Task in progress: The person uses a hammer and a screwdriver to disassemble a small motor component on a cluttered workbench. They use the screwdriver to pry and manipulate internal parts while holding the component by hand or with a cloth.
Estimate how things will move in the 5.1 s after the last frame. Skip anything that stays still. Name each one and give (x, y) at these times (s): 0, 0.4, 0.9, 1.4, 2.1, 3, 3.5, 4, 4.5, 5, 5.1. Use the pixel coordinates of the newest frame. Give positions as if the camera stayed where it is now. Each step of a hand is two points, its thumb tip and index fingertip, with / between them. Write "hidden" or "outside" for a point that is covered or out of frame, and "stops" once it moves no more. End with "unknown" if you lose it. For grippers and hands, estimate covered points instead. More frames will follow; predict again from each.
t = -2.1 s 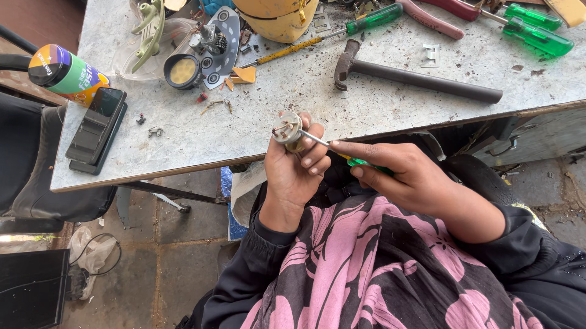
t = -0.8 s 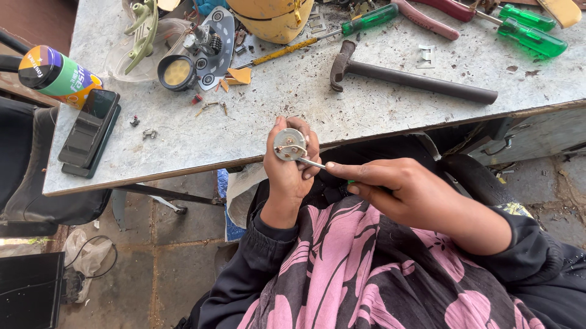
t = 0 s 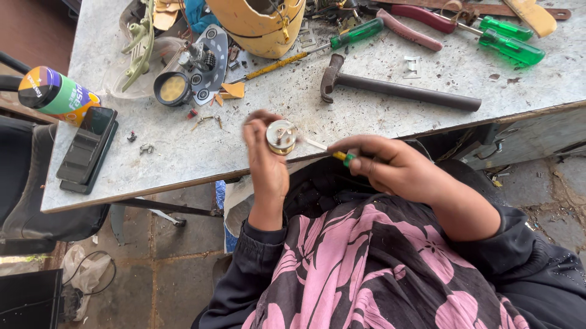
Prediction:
small round metal motor with yellow plastic end: (282, 137) (305, 138) (298, 133) (289, 126) (288, 125) (285, 149) (281, 155) (283, 161) (294, 168) (288, 156) (289, 156)
green-handled screwdriver with short yellow collar: (346, 158) (356, 134) (357, 125) (355, 144) (348, 153) (359, 170) (356, 178) (354, 176) (337, 174) (357, 176) (355, 176)
left hand: (254, 125)/(265, 113) (326, 135)/(308, 115) (306, 126)/(296, 122) (277, 119)/(286, 107) (272, 127)/(278, 105) (311, 156)/(302, 137) (317, 158)/(299, 153) (314, 158)/(301, 155) (325, 163)/(312, 163) (319, 165)/(304, 160) (321, 164)/(309, 153)
right hand: (353, 165)/(333, 148) (359, 140)/(344, 121) (365, 142)/(348, 120) (365, 157)/(348, 131) (355, 168)/(336, 141) (374, 189)/(345, 153) (369, 197)/(339, 161) (359, 193)/(335, 167) (344, 190)/(326, 157) (370, 194)/(343, 163) (366, 194)/(340, 163)

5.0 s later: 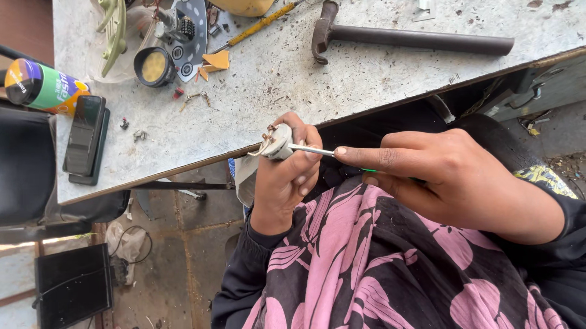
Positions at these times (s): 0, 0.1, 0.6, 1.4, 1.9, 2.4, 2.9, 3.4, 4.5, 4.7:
small round metal motor with yellow plastic end: (277, 143) (279, 142) (277, 137) (286, 135) (282, 131) (290, 129) (295, 129) (313, 137) (315, 136) (297, 130)
green-handled screwdriver with short yellow collar: (358, 162) (356, 161) (353, 149) (353, 140) (350, 135) (364, 130) (366, 139) (384, 145) (378, 148) (359, 145)
left hand: (314, 150)/(297, 144) (317, 147)/(302, 135) (310, 131)/(291, 126) (319, 135)/(306, 126) (316, 131)/(303, 125) (327, 135)/(310, 116) (334, 129)/(316, 125) (338, 148)/(325, 139) (338, 146)/(327, 141) (332, 131)/(315, 133)
right hand: (376, 180)/(339, 148) (372, 179)/(335, 149) (365, 167)/(330, 139) (360, 155)/(330, 132) (355, 153)/(331, 129) (377, 148)/(348, 122) (382, 158)/(345, 131) (398, 163)/(359, 141) (389, 165)/(353, 147) (368, 163)/(335, 139)

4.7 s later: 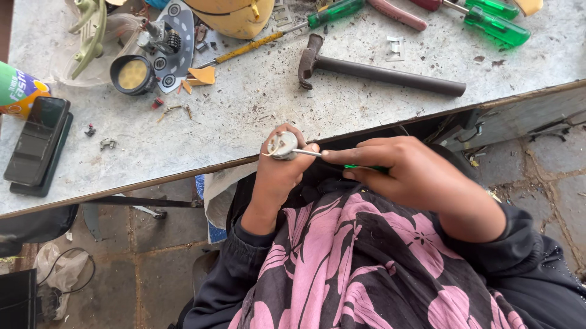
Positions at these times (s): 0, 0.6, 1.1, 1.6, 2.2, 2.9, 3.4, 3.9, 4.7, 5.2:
small round metal motor with yellow plastic end: (283, 145) (269, 140) (274, 152) (279, 156) (278, 168) (262, 158) (259, 161) (262, 149) (269, 156) (269, 146)
green-handled screwdriver with short yellow collar: (343, 162) (339, 157) (344, 166) (345, 169) (352, 181) (337, 172) (336, 167) (320, 164) (334, 177) (323, 171)
left hand: (316, 149)/(299, 149) (271, 155)/(267, 102) (266, 160)/(290, 125) (258, 152)/(296, 131) (272, 168)/(298, 145) (266, 146)/(275, 139) (275, 145)/(276, 143) (233, 140)/(269, 124) (272, 164)/(280, 131) (288, 147)/(273, 127)
right hand: (350, 179)/(323, 154) (345, 177)/(326, 146) (354, 190)/(328, 153) (357, 192)/(328, 156) (372, 204)/(332, 167) (348, 194)/(320, 165) (343, 188)/(316, 163) (329, 185)/(309, 154) (344, 196)/(313, 165) (330, 187)/(302, 155)

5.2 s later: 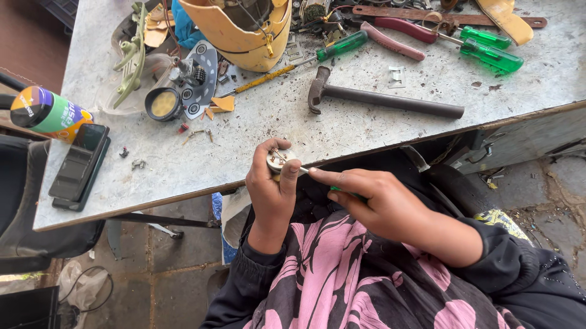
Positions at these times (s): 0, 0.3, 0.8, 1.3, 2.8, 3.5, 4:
small round metal motor with yellow plastic end: (280, 162) (284, 159) (293, 159) (282, 160) (295, 173) (283, 167) (290, 169)
green-handled screwdriver with short yellow collar: (330, 185) (332, 177) (340, 175) (331, 172) (327, 192) (338, 191) (349, 189)
left hand: (298, 162)/(284, 146) (295, 157)/(290, 142) (295, 149)/(303, 137) (308, 167)/(285, 136) (295, 190)/(292, 154) (268, 174)/(288, 140) (279, 177)/(300, 145)
right hand: (336, 200)/(311, 170) (334, 194)/(314, 168) (345, 191)/(321, 162) (335, 189)/(315, 161) (327, 208)/(319, 179) (346, 207)/(321, 177) (356, 206)/(329, 177)

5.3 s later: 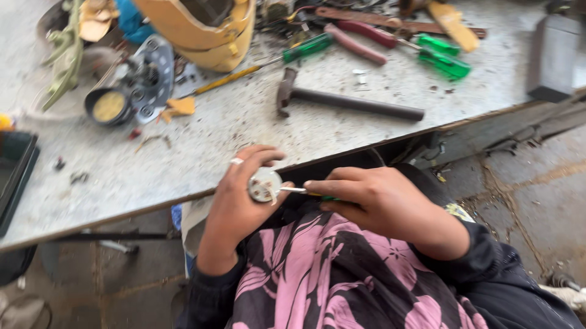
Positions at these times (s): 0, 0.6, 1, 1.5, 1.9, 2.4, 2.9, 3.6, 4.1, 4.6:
small round metal motor with yellow plastic end: (265, 186) (235, 180) (251, 184) (232, 176) (238, 188) (197, 181) (212, 166) (236, 143) stops
green-handled screwdriver with short yellow collar: (322, 195) (308, 186) (315, 186) (316, 173) (310, 158) (246, 127) (240, 119) (253, 120) (248, 96) (236, 72)
dark metal claw hammer: (344, 102) (344, 102) (344, 102) (344, 102) (344, 102) (344, 102) (331, 83) (310, 21) (349, 47) (333, 70)
left hand: (287, 189)/(278, 157) (279, 156)/(262, 159) (292, 183)/(279, 172) (285, 170)/(251, 144) (284, 164)/(237, 131) (251, 141)/(234, 109) (238, 128)/(251, 121) (253, 129)/(263, 122) (252, 107)/(257, 95) (241, 83)/(244, 70)
right hand: (326, 212)/(307, 188) (306, 198)/(287, 174) (317, 199)/(295, 179) (331, 189)/(315, 157) (328, 169)/(322, 147) (308, 130)/(303, 83) (329, 104)/(318, 71) (327, 62)/(289, 4) (343, 74)/(312, 14) (324, 89)/(296, 46)

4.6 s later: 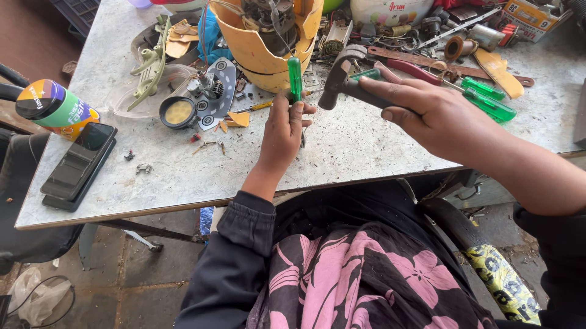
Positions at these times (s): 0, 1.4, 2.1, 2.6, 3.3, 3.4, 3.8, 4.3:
small round metal motor with yellow plastic end: (301, 139) (301, 139) (301, 139) (301, 139) (301, 139) (301, 139) (301, 139) (322, 155)
green-handled screwdriver with short yellow collar: (297, 95) (304, 110) (306, 111) (306, 117) (300, 113) (303, 115) (302, 115) (275, 177)
dark metal claw hammer: (386, 102) hidden (386, 64) (455, 42) (427, 58) (422, 61) (417, 110) (407, 128)
left hand: (299, 104)/(303, 94) (308, 121)/(310, 112) (310, 126)/(311, 113) (314, 126)/(315, 118) (307, 123)/(310, 120) (308, 122)/(312, 120) (307, 122)/(312, 115) (287, 175)/(289, 172)
right hand: (380, 117)/(361, 79) (437, 65)/(423, 51) (380, 92)/(358, 51) (436, 72)/(425, 48) (439, 54)/(437, 53) (411, 70)/(412, 61) (405, 110)/(385, 92) (374, 143)/(358, 126)

